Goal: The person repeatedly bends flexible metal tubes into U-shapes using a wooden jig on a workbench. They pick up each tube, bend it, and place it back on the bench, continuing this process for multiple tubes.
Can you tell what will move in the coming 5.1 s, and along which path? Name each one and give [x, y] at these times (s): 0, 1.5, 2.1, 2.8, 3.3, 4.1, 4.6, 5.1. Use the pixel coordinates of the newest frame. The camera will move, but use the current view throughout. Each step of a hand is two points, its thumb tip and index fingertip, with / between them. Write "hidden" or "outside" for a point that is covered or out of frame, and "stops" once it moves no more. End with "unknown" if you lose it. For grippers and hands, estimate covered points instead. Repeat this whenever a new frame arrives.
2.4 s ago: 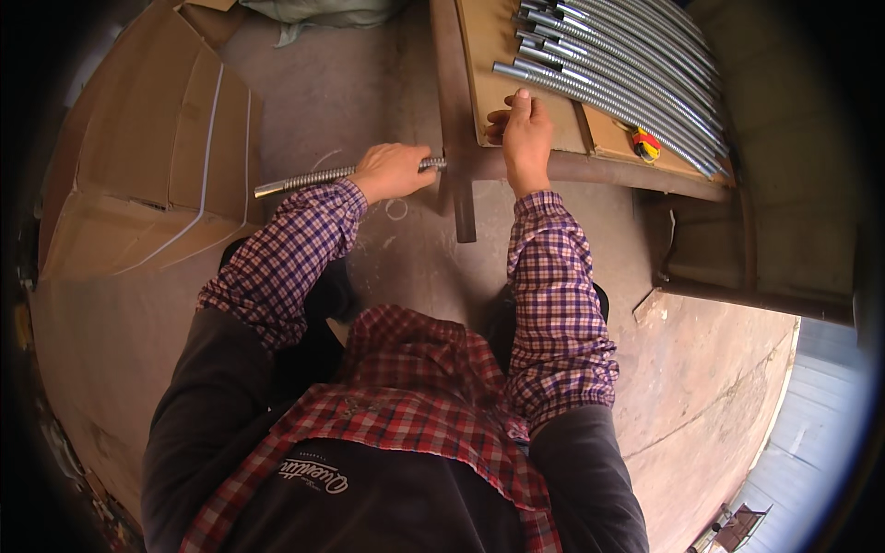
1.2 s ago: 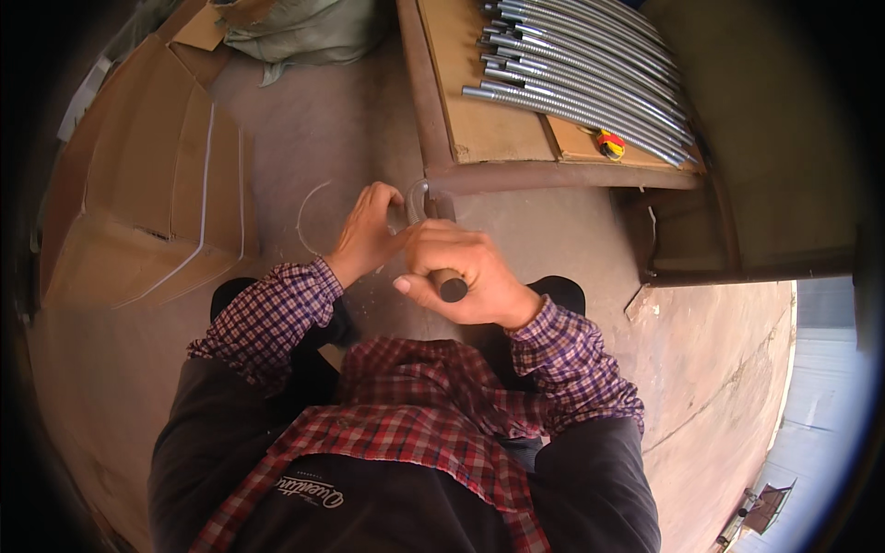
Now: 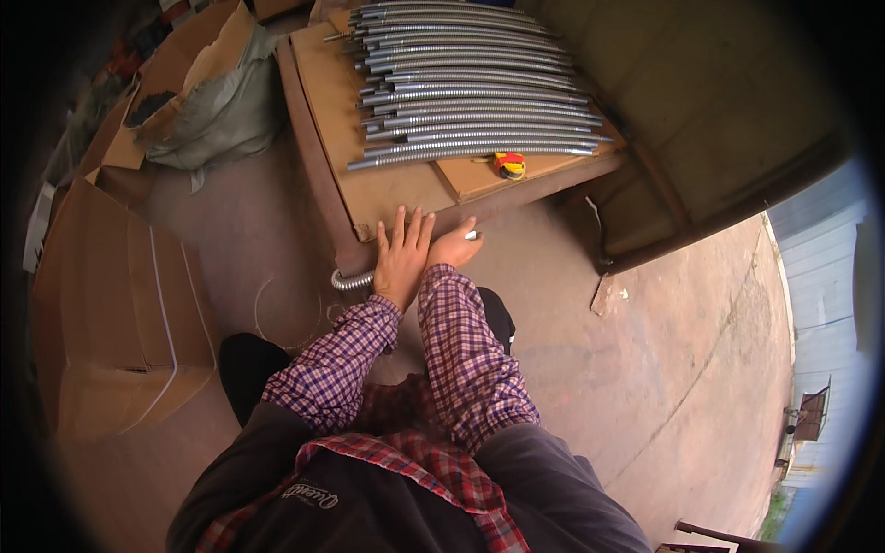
corrugated silver metal tube: [337, 279] [329, 282] [190, 227] [269, 139] [273, 144] [273, 148] [297, 152] hidden
left hand: [424, 249]/[428, 214] [389, 261]/[389, 238] [240, 263]/[223, 240] [276, 252]/[303, 260] [336, 280]/[331, 286] [302, 249]/[316, 267] [321, 262]/[320, 271] [106, 284]/[127, 246]
right hand: [473, 218]/[479, 234] [453, 219]/[464, 213] [310, 274]/[316, 254] [400, 193]/[382, 200] [349, 234]/[367, 243] [338, 267]/[349, 261] [347, 246]/[352, 263] [364, 229]/[352, 246]

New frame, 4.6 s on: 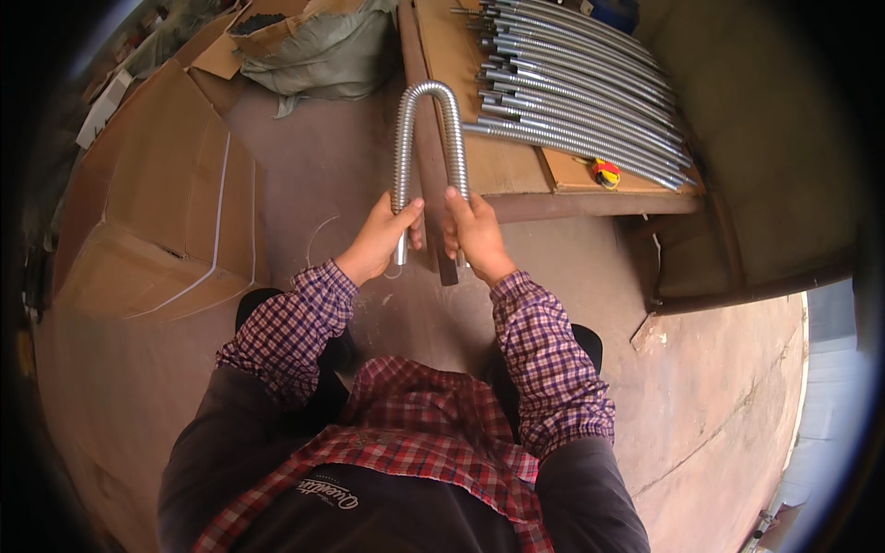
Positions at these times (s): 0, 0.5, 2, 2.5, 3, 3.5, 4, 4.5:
corrugated silver metal tube: [430, 88] [69, 167] hidden hidden hidden hidden hidden hidden
corrugated silver metal tube: [577, 148] [577, 148] [550, 106] [472, 210] [427, 227] [416, 227] [392, 203] [280, 240]
left hand: [420, 196]/[414, 206] [186, 142]/[218, 122] [385, 157]/[376, 146] [379, 226]/[377, 208] [412, 234]/[411, 221] [420, 230]/[414, 223] [382, 213]/[374, 209] [269, 247]/[265, 245]
right hand: [450, 190]/[448, 209] [471, 180]/[448, 196] [641, 184]/[615, 168] [598, 207]/[583, 202] [526, 205]/[517, 213] [532, 207]/[518, 211] [513, 175]/[505, 185] [539, 162]/[529, 171]

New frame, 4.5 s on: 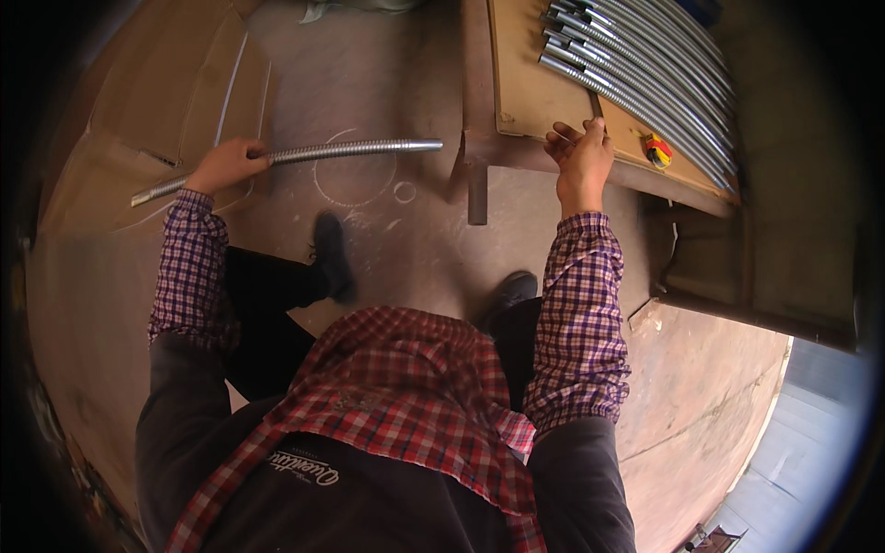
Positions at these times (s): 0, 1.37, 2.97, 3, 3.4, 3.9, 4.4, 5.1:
corrugated silver metal tube: [281, 156] [444, 140] [448, 147] [449, 149] [447, 152] [444, 149] [387, 149] outside
left hand: [267, 162]/[263, 160] [452, 157]/[435, 150] [517, 171]/[529, 157] [521, 171]/[534, 157] [527, 165]/[554, 134] [520, 163]/[544, 135] [454, 137]/[449, 121] [392, 82]/[424, 92]
right hand: [598, 120]/[582, 125] [377, 102]/[389, 95] [605, 170]/[607, 174] [610, 176]/[609, 179] [585, 173]/[576, 177] [585, 167]/[572, 176] [526, 136]/[541, 139] [508, 102]/[527, 96]

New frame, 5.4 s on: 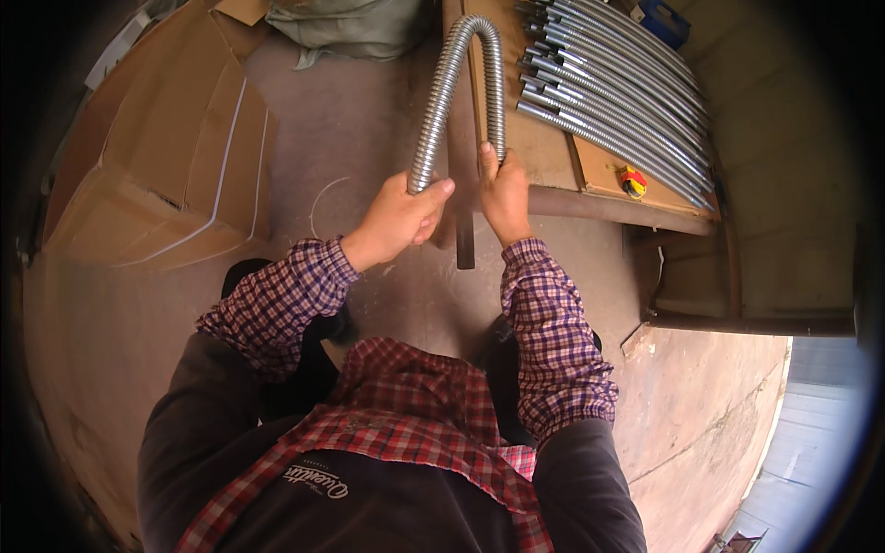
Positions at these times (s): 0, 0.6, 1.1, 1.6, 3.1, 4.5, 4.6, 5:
corrugated silver metal tube: [476, 25] [535, 45] [492, 46] hidden hidden hidden hidden hidden
corrugated silver metal tube: [618, 149] [618, 149] [618, 149] [618, 149] [601, 138] [436, 199] stops
left hand: [451, 181]/[432, 200] [464, 173]/[450, 174] [441, 150]/[450, 179] [170, 70]/[210, 45] [480, 112]/[480, 94] [438, 208]/[434, 198] stops
right hand: [482, 145]/[490, 162] [490, 167]/[481, 190] [470, 169]/[480, 180] [511, 161]/[490, 163] [636, 166]/[635, 166] [558, 201]/[541, 202] stops

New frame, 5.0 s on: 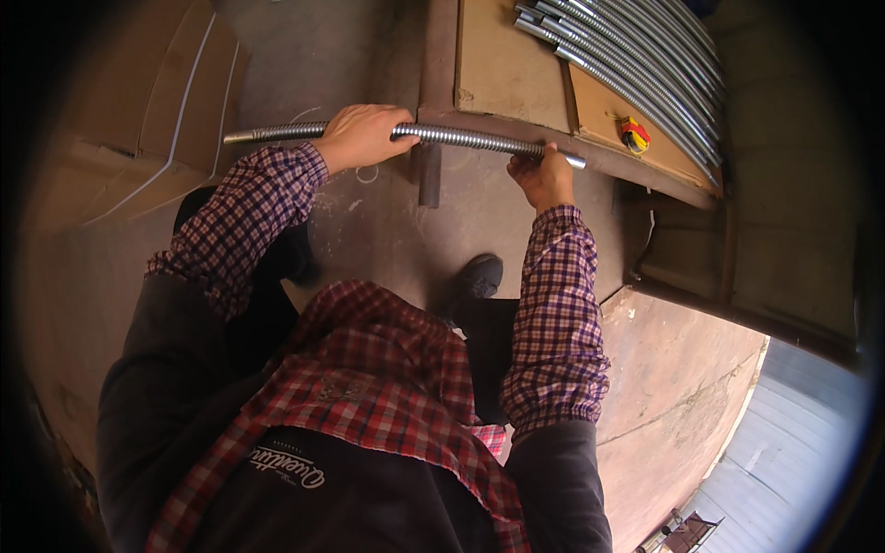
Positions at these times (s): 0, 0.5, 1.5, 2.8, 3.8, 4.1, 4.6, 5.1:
corrugated silver metal tube: [401, 131] [275, 106] [413, 124] [363, 122] [410, 128] [410, 127] [409, 125] [225, 118]
left hand: [412, 139]/[403, 129] [248, 117]/[246, 113] [407, 132]/[395, 128] [388, 163]/[380, 135] [494, 143]/[509, 114] [491, 140]/[504, 113] [489, 143]/[503, 125] [323, 93]/[314, 87]
right hand: [551, 142]/[532, 144] [582, 88]/[552, 90] [533, 68]/[505, 79] [330, 214]/[359, 210] [576, 153]/[557, 157] [570, 149]/[551, 151] [586, 147]/[572, 153] [471, 102]/[539, 81]

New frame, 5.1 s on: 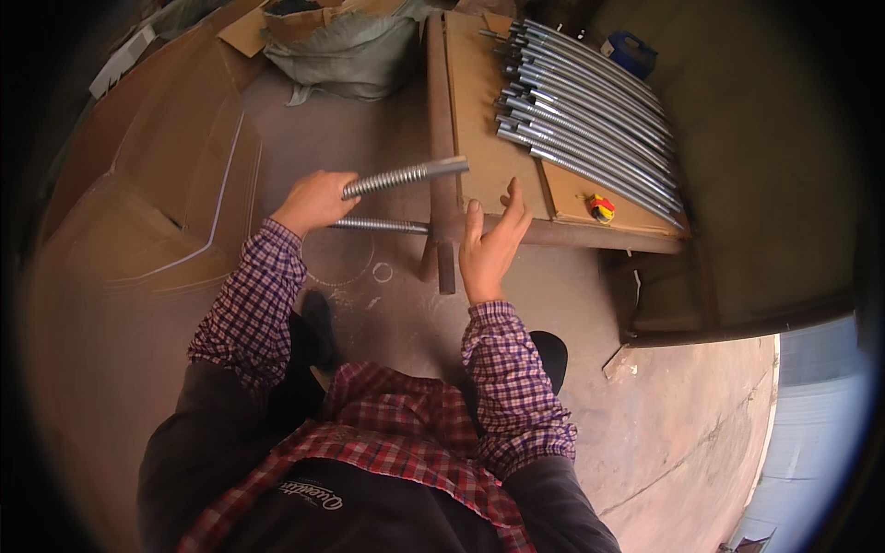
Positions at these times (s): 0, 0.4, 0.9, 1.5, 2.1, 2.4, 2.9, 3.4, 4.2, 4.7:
corrugated silver metal tube: [297, 210] [328, 145] [450, 67] [463, 74] [452, 82] [369, 34] hidden hidden hidden hidden
corrugated silver metal tube: [613, 182] [613, 182] [613, 182] [613, 182] [613, 182] [613, 182] [613, 182] [613, 182] [623, 181] [527, 155]
left hand: [357, 200]/[349, 194] [370, 166]/[350, 123] [444, 209]/[430, 227] [439, 201]/[425, 208] [418, 179]/[421, 215] [352, 118]/[355, 130] [353, 124]/[364, 133] [448, 175]/[446, 158] [529, 160]/[523, 145] [401, 166]/[389, 153]
right hand: [471, 204]/[516, 181] [445, 206]/[459, 195] [456, 179]/[464, 199] [459, 189]/[459, 215] [442, 202]/[454, 209] [477, 198]/[467, 197] [438, 207]/[436, 203] [436, 243]/[445, 235] [470, 231]/[470, 229] [465, 240]/[471, 235]

